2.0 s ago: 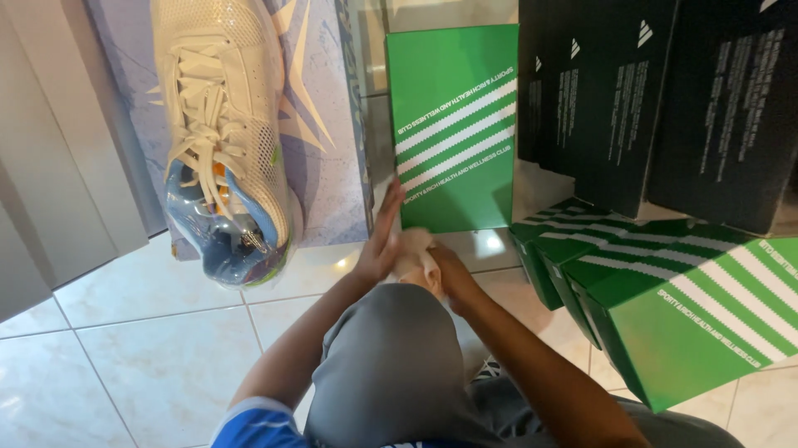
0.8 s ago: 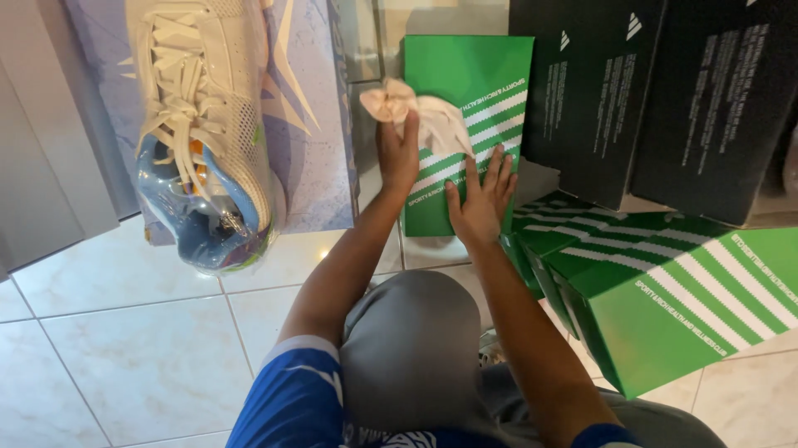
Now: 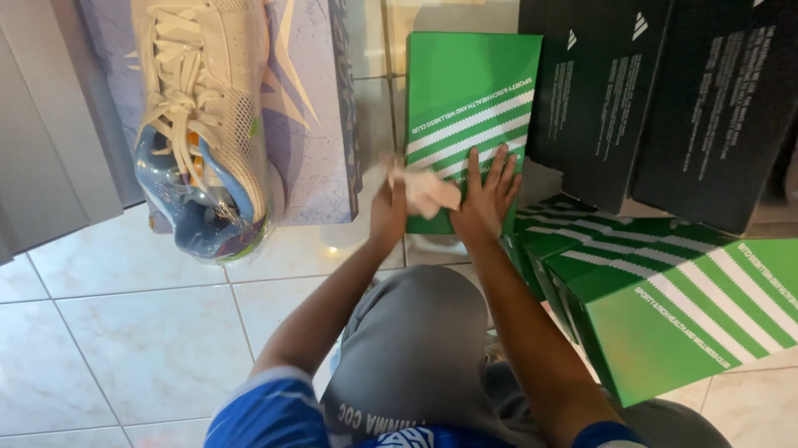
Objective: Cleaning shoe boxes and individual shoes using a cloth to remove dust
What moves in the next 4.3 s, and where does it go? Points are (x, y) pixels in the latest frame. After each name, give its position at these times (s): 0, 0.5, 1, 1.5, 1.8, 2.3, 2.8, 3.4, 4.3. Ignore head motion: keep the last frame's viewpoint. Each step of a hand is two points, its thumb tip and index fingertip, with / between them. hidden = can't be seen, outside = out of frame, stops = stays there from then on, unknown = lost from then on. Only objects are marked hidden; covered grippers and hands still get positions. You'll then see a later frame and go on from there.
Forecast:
pale peach cloth: (425, 190) (438, 127) (425, 201) (423, 208) (421, 195) (422, 181) (417, 210) (397, 245) (462, 87)
green shoe box with white stripes: (470, 131) (471, 131) (474, 132) (469, 136) (467, 125) (458, 115) (501, 151) (439, 128) (461, 131)
left hand: (406, 170)/(400, 169) (411, 135)/(404, 133) (419, 214)/(397, 192) (421, 215)/(404, 204) (412, 210)/(404, 204) (410, 202)/(402, 173) (406, 220)/(407, 207) (398, 253)/(405, 238) (415, 183)/(403, 139)
right hand: (450, 182)/(474, 149) (452, 182)/(476, 152) (452, 180)/(477, 149) (492, 187)/(520, 158) (489, 191)/(523, 163) (492, 183)/(517, 148) (503, 219)/(544, 158) (432, 218)/(422, 173) (468, 131)/(483, 90)

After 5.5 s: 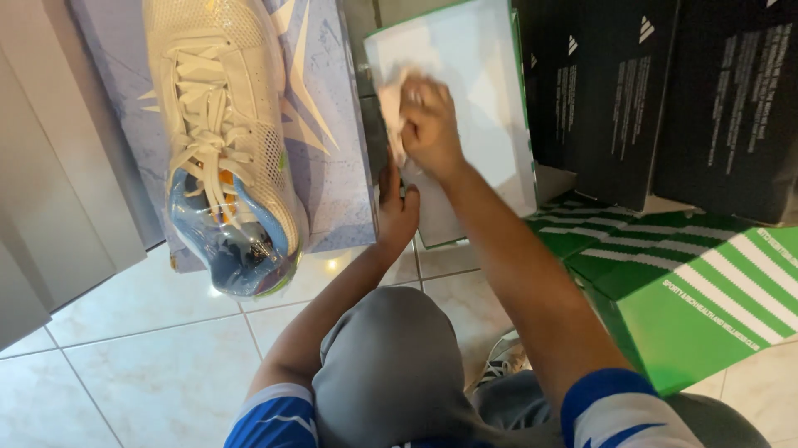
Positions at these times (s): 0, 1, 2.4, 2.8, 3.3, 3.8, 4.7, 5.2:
pale peach cloth: (397, 106) (434, 58) (490, 245) (530, 209) (496, 203) (487, 214) (481, 188) (635, 437)
green shoe box with white stripes: (455, 122) (452, 125) (504, 121) (453, 105) (455, 114) (455, 113) (459, 86) (446, 91)
left hand: (412, 186)/(391, 147) (411, 187)/(398, 144) (406, 202)/(415, 132) (416, 170)/(378, 145) (425, 202)/(401, 170) (424, 199)/(402, 165) (421, 181)/(397, 150) (482, 279)/(478, 244)
right hand: (406, 123)/(405, 118) (449, 61)/(457, 30) (474, 215)/(478, 177) (533, 184)/(545, 149) (499, 187)/(532, 150) (488, 188)/(515, 154) (480, 173)/(511, 136) (579, 417)/(571, 406)

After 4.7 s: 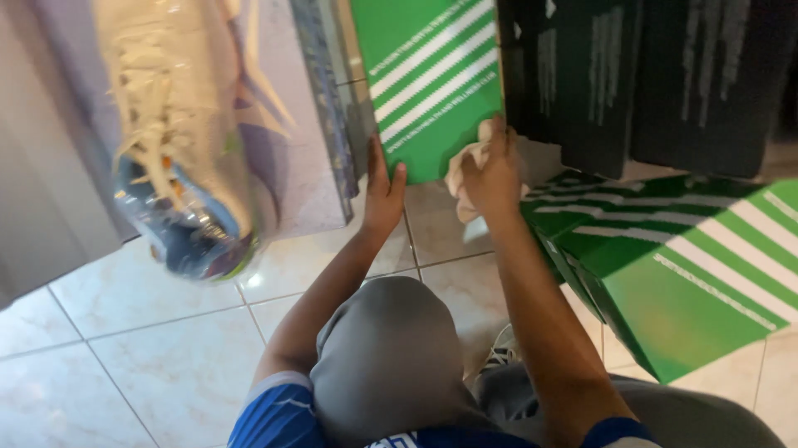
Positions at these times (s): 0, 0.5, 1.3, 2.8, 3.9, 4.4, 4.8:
pale peach cloth: (466, 174) (599, 427) (783, 293) (597, 42) (617, 105) (762, 129) (742, 144)
green shoe box with white stripes: (433, 68) (417, 73) (417, 73) hidden hidden hidden hidden
green shoe box with white stripes: (711, 274) (711, 274) (724, 272) outside hidden hidden hidden
green shoe box with white stripes: (571, 220) (571, 220) (571, 220) (571, 220) (571, 220) (637, 153) (616, 168)
left hand: (403, 168)/(378, 137) (464, 267)/(461, 231) (616, 270)/(555, 239) (503, 99)/(446, 111) (486, 160)/(472, 137) (601, 170)/(527, 170) (544, 176)/(504, 180)
right hand: (465, 159)/(496, 120) (534, 402)/(535, 393) (759, 280)/(760, 244) outside (607, 35)/outside (776, 91)/(773, 103) (729, 104)/(714, 136)

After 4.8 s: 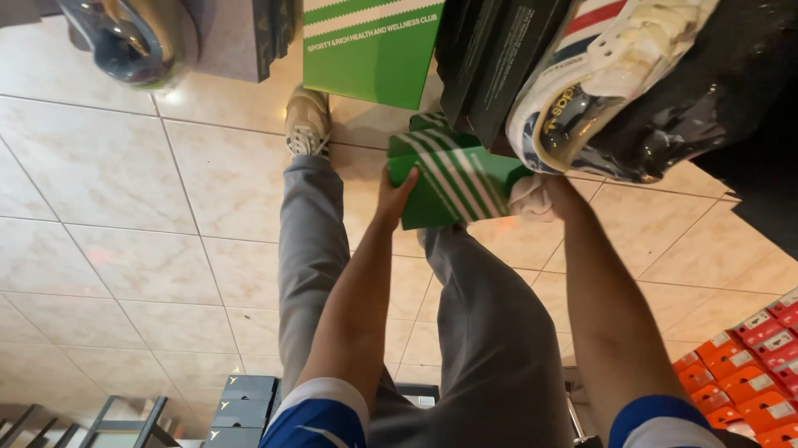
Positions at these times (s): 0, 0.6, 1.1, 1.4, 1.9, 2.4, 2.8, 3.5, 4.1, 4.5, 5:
pale peach cloth: (532, 198) (383, 157) outside outside (409, 124) (516, 174) (513, 161) (318, 44) outside outside outside
green shoe box with white stripes: (459, 182) (295, 144) outside outside (368, 43) stops
green shoe box with white stripes: (430, 124) (430, 124) (430, 124) (430, 124) (430, 124) (458, 141) (458, 132) (208, 50) outside outside outside
left hand: (419, 168)/(399, 159) (233, 171)/(243, 169) (292, 47)/(306, 53) (334, 30)/(344, 43) (375, 91)/(359, 84) (431, 150)/(403, 135) (419, 137)/(402, 124) (175, 141)/(193, 130) outside outside outside
right hand: (536, 172)/(524, 187) (331, 100)/(367, 75) outside outside (414, 100)/(409, 96) (503, 154)/(512, 134) (499, 151)/(519, 130) (264, 28)/outside outside unknown

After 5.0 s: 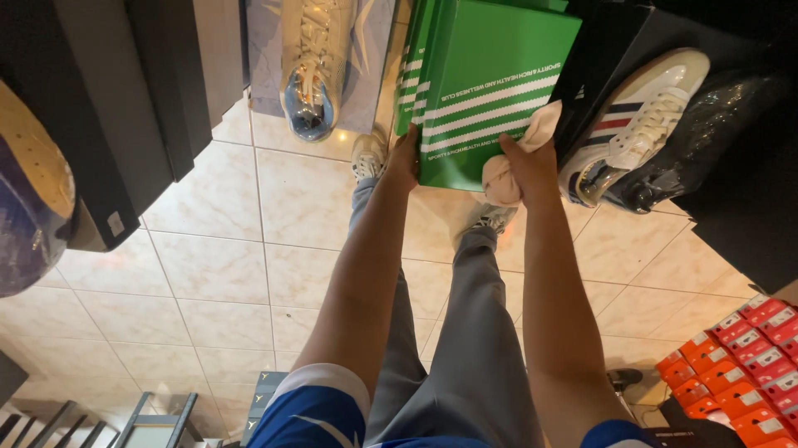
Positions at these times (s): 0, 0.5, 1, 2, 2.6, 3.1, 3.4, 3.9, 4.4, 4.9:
pale peach cloth: (509, 168) (521, 168) (434, 96) (381, 208) outside outside outside hidden hidden outside
green shoe box with white stripes: (490, 100) (495, 100) (514, 94) stops
plastic-wrapped cream sneaker with orange sole: (315, 60) (315, 60) (343, 31) (422, 111) (409, 181) (378, 162) (416, 99) (515, 157) (452, 163) (410, 45)
left hand: (411, 125)/(414, 133) (402, 129)/(402, 130) (357, 120)/(286, 70) (318, 238)/(326, 185) outside/(391, 397) outside outside outside unknown
right hand: (497, 139)/(526, 122) (518, 141)/(536, 129) (436, 116)/(454, 71) (436, 275)/(460, 209) outside outside unknown

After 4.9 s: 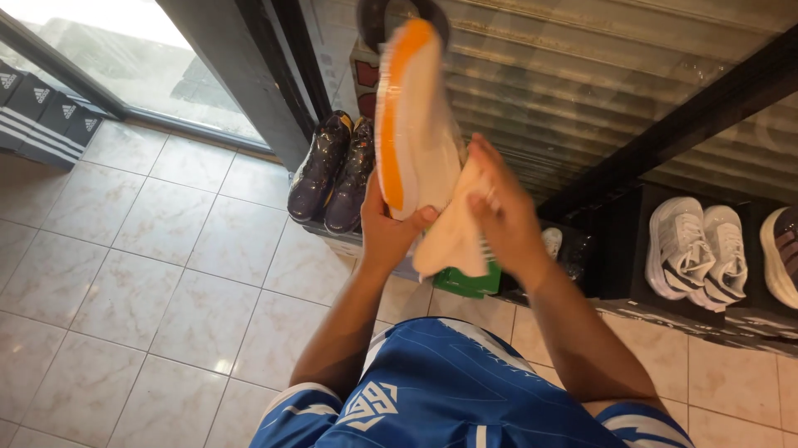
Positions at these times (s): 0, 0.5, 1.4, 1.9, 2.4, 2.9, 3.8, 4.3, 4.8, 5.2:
pale peach cloth: (459, 227) (485, 255) (553, 265) (498, 269) (464, 278) (462, 245) (440, 266) (430, 290) (500, 238) (499, 236)
plastic-wrapped cream sneaker with orange sole: (418, 143) (388, 139) (421, 146) (472, 183) (460, 176) (429, 190) (401, 177) (407, 183) (458, 152) (452, 171)
left hand: (442, 216)/(403, 161) (377, 176)/(375, 158) (376, 188)/(410, 160) (417, 196)/(442, 157) (386, 267)/(411, 174) (382, 250)/(415, 200) (347, 203)/(378, 174) (351, 217)/(382, 202) (418, 238)/(391, 160) (400, 214)/(417, 197)
right hand: (471, 196)/(470, 151) (484, 242)/(505, 184) (500, 237)/(500, 192) (488, 232)/(505, 193) (462, 263)/(476, 235) (451, 202)/(446, 149) (401, 233)/(381, 196) (396, 258)/(387, 220) (464, 180)/(459, 149) (478, 175)/(465, 156)

